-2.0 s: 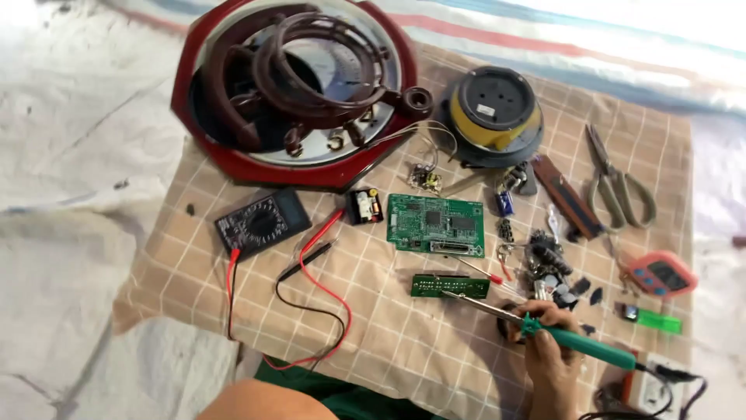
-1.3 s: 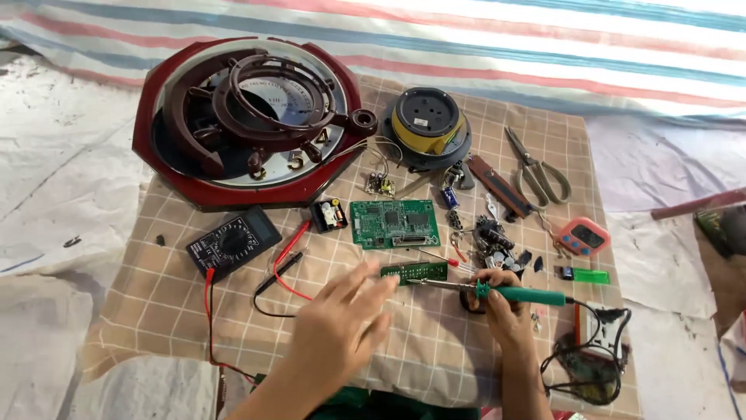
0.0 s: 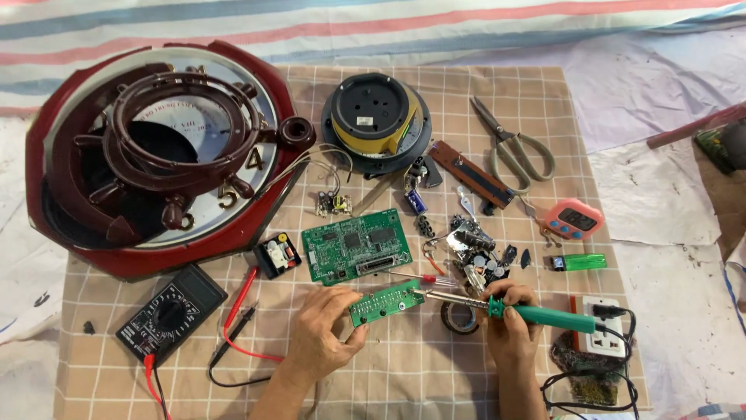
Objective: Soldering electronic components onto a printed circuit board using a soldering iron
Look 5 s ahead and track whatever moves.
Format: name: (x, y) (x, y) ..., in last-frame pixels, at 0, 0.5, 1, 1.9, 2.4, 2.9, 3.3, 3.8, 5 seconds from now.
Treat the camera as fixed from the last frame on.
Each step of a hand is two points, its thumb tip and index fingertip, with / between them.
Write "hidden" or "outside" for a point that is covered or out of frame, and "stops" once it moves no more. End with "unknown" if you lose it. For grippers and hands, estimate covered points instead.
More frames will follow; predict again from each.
green-handled soldering iron: (508, 310) (505, 309) (504, 310) (510, 309) (514, 310) (512, 308) (511, 307) (511, 307) (479, 322)
right hand: (506, 308)/(507, 304) (503, 307)/(504, 303) (503, 308)/(502, 303) (508, 306)/(510, 301) (513, 309)/(514, 304) (509, 305)/(512, 303) (510, 304)/(512, 300) (509, 304)/(510, 301) (478, 322)/(478, 318)

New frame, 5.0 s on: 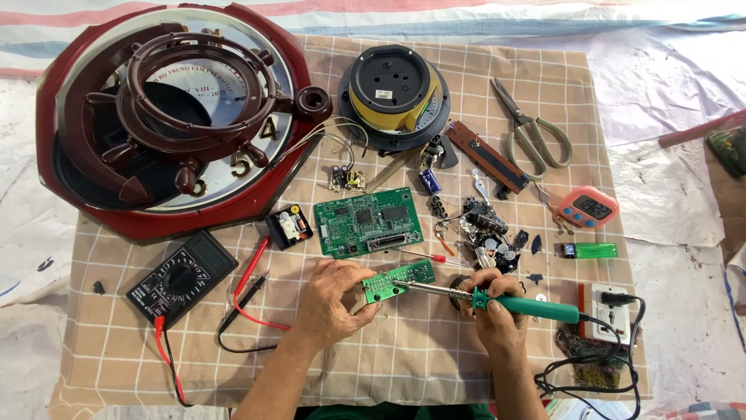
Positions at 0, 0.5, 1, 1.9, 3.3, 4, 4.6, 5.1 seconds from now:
green-handled soldering iron: (491, 301) (487, 300) (489, 302) (482, 300) (478, 301) (476, 302) (475, 301) (481, 304)

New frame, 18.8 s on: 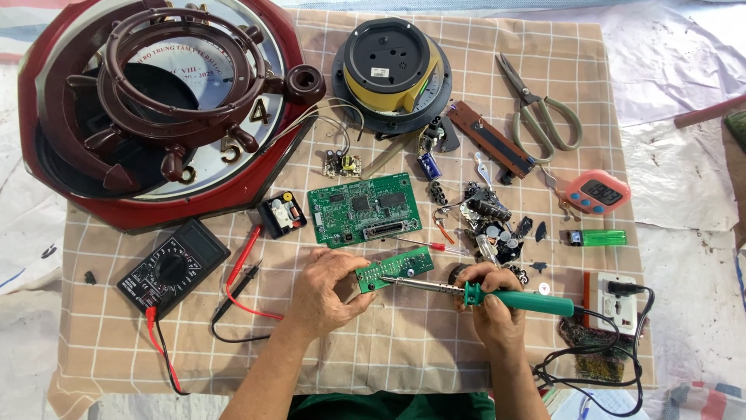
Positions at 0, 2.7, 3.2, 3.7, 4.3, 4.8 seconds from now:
green-handled soldering iron: (481, 295) hidden hidden (514, 290) (504, 290) (503, 292)

